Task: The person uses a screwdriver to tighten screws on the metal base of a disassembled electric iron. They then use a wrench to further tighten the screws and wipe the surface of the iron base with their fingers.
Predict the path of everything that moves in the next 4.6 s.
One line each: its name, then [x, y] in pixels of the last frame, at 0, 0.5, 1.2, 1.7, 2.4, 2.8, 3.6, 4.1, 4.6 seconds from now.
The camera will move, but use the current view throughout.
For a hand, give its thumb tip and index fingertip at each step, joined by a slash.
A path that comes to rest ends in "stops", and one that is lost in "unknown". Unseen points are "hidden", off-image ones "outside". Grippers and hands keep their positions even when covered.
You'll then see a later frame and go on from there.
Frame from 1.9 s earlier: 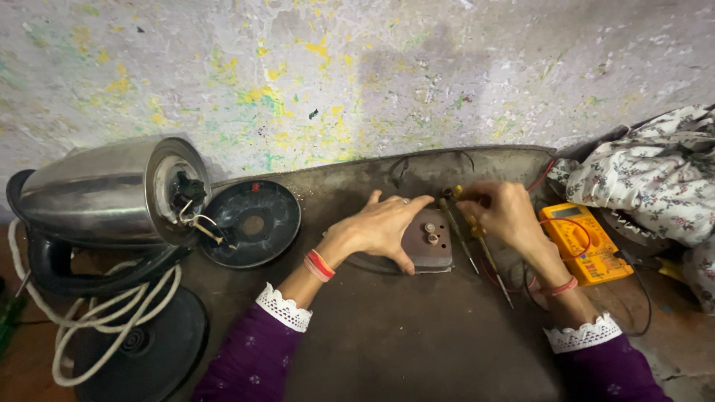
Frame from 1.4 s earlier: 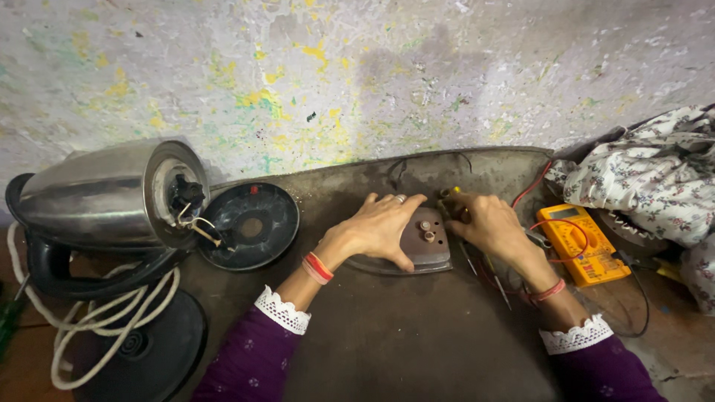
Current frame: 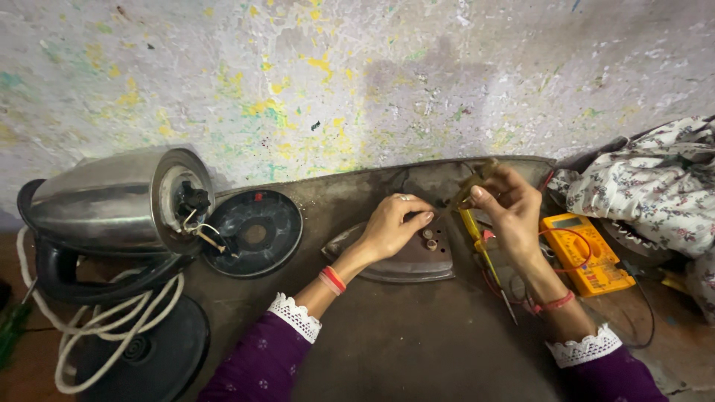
olive-green handled screwdriver: [465, 191] [460, 193] [436, 196] [426, 194] [436, 199] [446, 199] [444, 195] [434, 195] [433, 194]
left hand: [430, 216]/[431, 212] [432, 225]/[432, 217] [428, 226]/[429, 212] [428, 225]/[431, 212] [429, 231]/[434, 220] [430, 226]/[434, 215] [431, 232]/[437, 219] [432, 225]/[436, 220] [430, 222]/[433, 211]
right hand: [476, 189]/[479, 173] [469, 194]/[471, 174] [444, 205]/[436, 165] [417, 175]/[421, 162] [440, 205]/[428, 179] [436, 211]/[432, 171] [441, 202]/[448, 179] [440, 197]/[436, 175] [440, 199]/[432, 175]

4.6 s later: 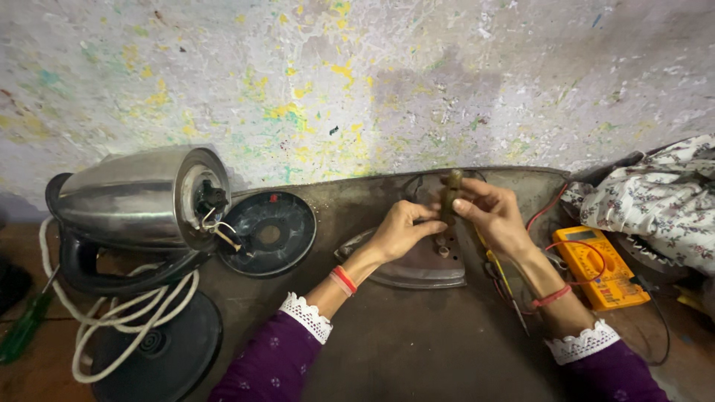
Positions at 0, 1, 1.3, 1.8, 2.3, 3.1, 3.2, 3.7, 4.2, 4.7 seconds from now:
left hand: [444, 227]/[447, 217] [443, 224]/[448, 215] [445, 229]/[448, 223] [444, 230]/[449, 224] [446, 230]/[452, 226] [445, 235]/[451, 225] [447, 230]/[451, 228] [445, 231]/[454, 226] [447, 231]/[453, 230] [447, 233]/[454, 224]
right hand: [455, 205]/[448, 181] [454, 199]/[446, 180] [442, 213]/[443, 191] [452, 208]/[450, 176] [449, 209]/[450, 179] [449, 213]/[450, 188] [443, 217]/[446, 192] [450, 209]/[453, 180] [452, 208]/[454, 173] [456, 210]/[456, 182]

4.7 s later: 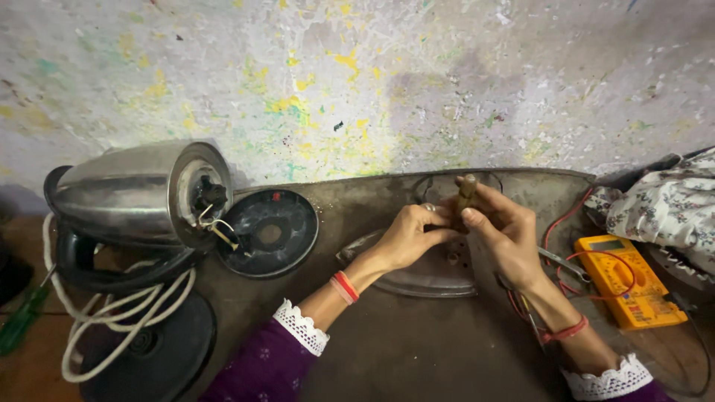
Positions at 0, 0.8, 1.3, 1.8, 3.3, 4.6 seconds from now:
right hand: [466, 214]/[467, 183] [480, 206]/[485, 172] [475, 208]/[481, 175] [474, 209]/[482, 177] [477, 209]/[484, 168] [474, 214]/[474, 177]

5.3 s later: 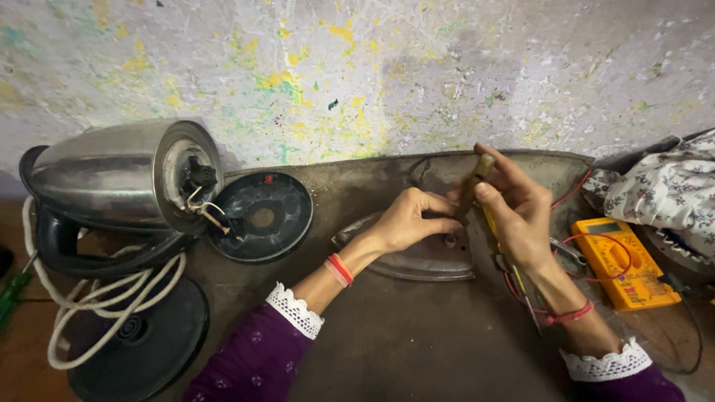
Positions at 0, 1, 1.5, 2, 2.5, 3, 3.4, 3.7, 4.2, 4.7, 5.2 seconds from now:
olive-green handled screwdriver: [473, 185] [472, 187] [475, 187] [475, 189] [480, 188] [474, 188] [478, 186] [482, 187] [510, 180] [503, 196] [518, 217]
left hand: [459, 228]/[467, 223] [457, 231]/[466, 225] [457, 233]/[463, 228] [456, 231]/[463, 225] [459, 229]/[467, 223] [459, 229]/[467, 228] [458, 229]/[465, 223] [459, 231]/[465, 229] [452, 197]/[463, 185] [395, 183]/[391, 101] [419, 183]/[407, 120]
right hand: [475, 187]/[478, 148] [480, 188]/[481, 152] [487, 185]/[477, 158] [497, 184]/[487, 159] [491, 185]/[486, 158] [484, 183]/[484, 159] [481, 186]/[485, 157] [470, 193]/[483, 160] [519, 167]/[516, 153] [489, 197]/[494, 181] [573, 175]/[574, 141]

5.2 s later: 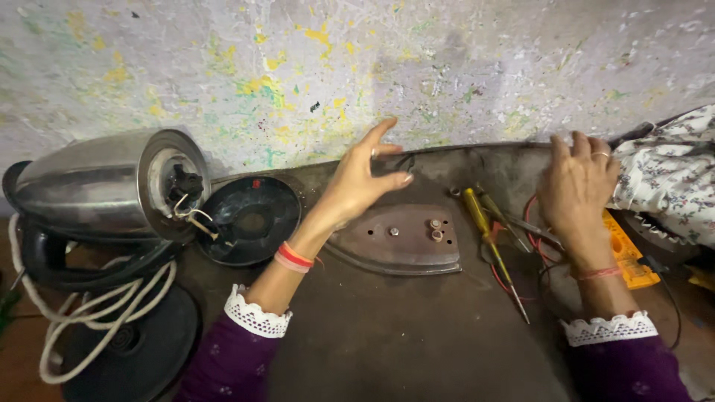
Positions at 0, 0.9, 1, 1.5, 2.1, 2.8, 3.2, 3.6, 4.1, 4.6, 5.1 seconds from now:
metal iron base plate: [398, 239] [399, 248] [399, 249] [402, 247] [399, 239] [405, 203] [403, 216] [409, 253] stops
silver wrench: [530, 228] [530, 228] [530, 228] [530, 228] hidden hidden hidden hidden hidden hidden [526, 210]
left hand: [406, 180]/[392, 118] [368, 281]/[353, 184] [366, 279]/[352, 184] [369, 282]/[356, 190] [365, 263]/[345, 176] [359, 216]/[353, 194] [362, 231]/[357, 200] [378, 283]/[384, 201] [398, 271]/[387, 208] [395, 272]/[387, 206] [394, 283]/[392, 208]
right hand: [558, 167]/[558, 133] [449, 288]/[419, 191] [449, 287]/[420, 188] [453, 291]/[415, 199] [454, 268]/[429, 178] [457, 195]/[455, 174] [455, 208]/[445, 174] [458, 273]/[444, 178] [483, 205]/[499, 207] [511, 215]/[507, 202] [522, 206]/[511, 190]

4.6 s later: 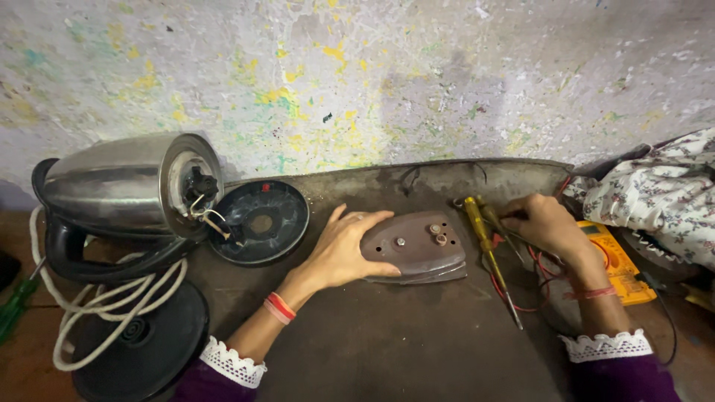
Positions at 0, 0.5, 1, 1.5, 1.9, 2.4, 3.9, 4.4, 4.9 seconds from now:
silver wrench: hidden [522, 218] [431, 243] [428, 244] [426, 248] [439, 251] [438, 244] [431, 242] [432, 245]
left hand: [395, 275]/[389, 212] [394, 287]/[393, 214] [398, 285]/[385, 215] [398, 283]/[386, 215] [398, 283]/[386, 215] [401, 281]/[387, 215] [412, 288]/[388, 211] stops
right hand: [508, 224]/[504, 212] [519, 216]/[508, 201] [460, 242]/[452, 230] [454, 250]/[453, 238] [444, 260]/[456, 254] [469, 276]/[479, 263] [468, 258]/[484, 251] [460, 251]/[479, 252] [440, 273]/[475, 248]

